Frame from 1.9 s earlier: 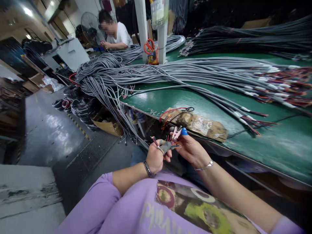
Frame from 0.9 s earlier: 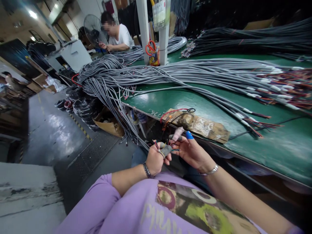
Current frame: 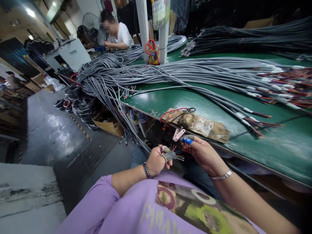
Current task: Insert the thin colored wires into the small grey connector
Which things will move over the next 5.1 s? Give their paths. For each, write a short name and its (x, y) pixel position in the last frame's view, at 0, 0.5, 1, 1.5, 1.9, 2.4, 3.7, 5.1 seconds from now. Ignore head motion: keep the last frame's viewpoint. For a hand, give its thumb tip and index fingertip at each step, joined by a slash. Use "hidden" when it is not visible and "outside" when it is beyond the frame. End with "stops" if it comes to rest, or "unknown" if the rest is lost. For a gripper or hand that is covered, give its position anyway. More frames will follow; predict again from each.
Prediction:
grey cable with thin colored wire ends: (169, 153) (169, 151) (168, 151) (176, 162) (168, 152) (168, 151) (168, 144) (167, 145)
left hand: (177, 151)/(171, 158) (177, 151)/(171, 158) (175, 148)/(170, 156) (186, 164)/(177, 167) (176, 150)/(171, 157) (175, 149)/(170, 156) (177, 143)/(172, 147) (174, 142)/(169, 147)
right hand: (182, 140)/(183, 142) (173, 146)/(173, 148) (174, 147)/(173, 148) (178, 142)/(180, 145) (176, 147)/(174, 143) (174, 147)/(175, 145) (181, 129)/(174, 135) (183, 130)/(176, 137)

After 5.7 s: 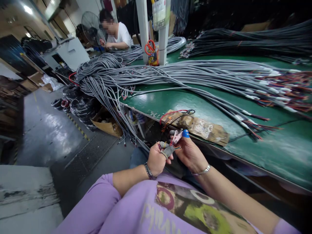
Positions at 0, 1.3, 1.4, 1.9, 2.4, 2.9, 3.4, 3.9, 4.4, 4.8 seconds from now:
grey cable with thin colored wire ends: (168, 148) (167, 154) (168, 155) (169, 164) (164, 159) (166, 160) (167, 159) (167, 153) (167, 147) (168, 148)
left hand: (175, 146)/(170, 151) (174, 152)/(170, 158) (174, 152)/(172, 158) (179, 166)/(174, 173) (170, 158)/(167, 162) (174, 159)/(170, 166) (176, 157)/(171, 164) (173, 151)/(171, 159) (174, 146)/(172, 152) (176, 146)/(173, 153)
right hand: (184, 129)/(174, 134) (180, 153)/(176, 150) (177, 156)/(176, 154) (173, 160)/(175, 162) (174, 161)/(177, 164) (172, 158)/(173, 159) (172, 155)/(171, 156) (186, 135)/(179, 142) (184, 133)/(175, 140) (183, 130)/(172, 134)

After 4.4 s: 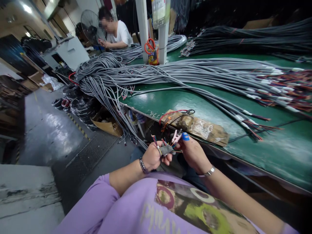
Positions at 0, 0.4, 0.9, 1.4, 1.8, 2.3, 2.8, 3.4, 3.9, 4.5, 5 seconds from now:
left hand: (173, 147)/(171, 153) (175, 147)/(172, 153) (173, 148)/(170, 155) (175, 146)/(171, 153) (172, 149)/(169, 156) (174, 151)/(169, 159) (176, 152)/(170, 159) (172, 149)/(170, 158) (173, 146)/(171, 153) (173, 148)/(170, 157) (172, 144)/(170, 152)

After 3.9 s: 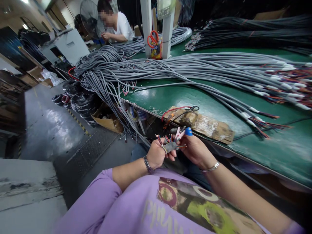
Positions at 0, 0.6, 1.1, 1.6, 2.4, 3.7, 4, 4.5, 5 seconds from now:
grey cable with thin colored wire ends: (169, 145) (169, 148) (169, 144) (169, 145) (171, 154) (169, 151) (167, 149) (167, 149) (168, 146)
left hand: (176, 143)/(173, 150) (176, 145)/(172, 154) (175, 141)/(173, 149) (176, 142)/(172, 149) (185, 160)/(175, 163) (179, 150)/(175, 159) (174, 146)/(172, 155) (175, 147)/(171, 156) (174, 144)/(173, 150)

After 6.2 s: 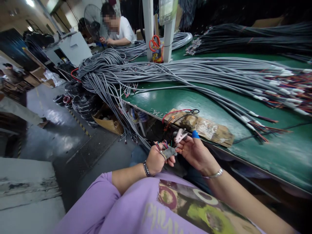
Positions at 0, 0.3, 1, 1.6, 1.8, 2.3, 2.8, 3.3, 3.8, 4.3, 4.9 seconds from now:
grey cable with thin colored wire ends: (168, 150) (168, 148) (168, 147) (164, 144) (165, 143) (167, 144) (168, 145) (169, 145) (166, 146) (164, 147) (166, 144)
left hand: (175, 148)/(173, 154) (174, 145)/(173, 152) (177, 144)/(174, 152) (170, 140)/(168, 147) (172, 139)/(169, 147) (173, 141)/(171, 148) (175, 142)/(171, 148) (174, 143)/(171, 150) (172, 144)/(168, 151) (170, 144)/(167, 151) (173, 141)/(169, 148)
right hand: (191, 128)/(178, 137) (188, 131)/(179, 136) (185, 130)/(178, 136) (185, 134)/(178, 136) (187, 133)/(178, 137) (185, 130)/(179, 135) (185, 131)/(178, 135) (185, 130)/(178, 133) (191, 131)/(181, 137) (190, 133)/(182, 138) (186, 131)/(177, 136)

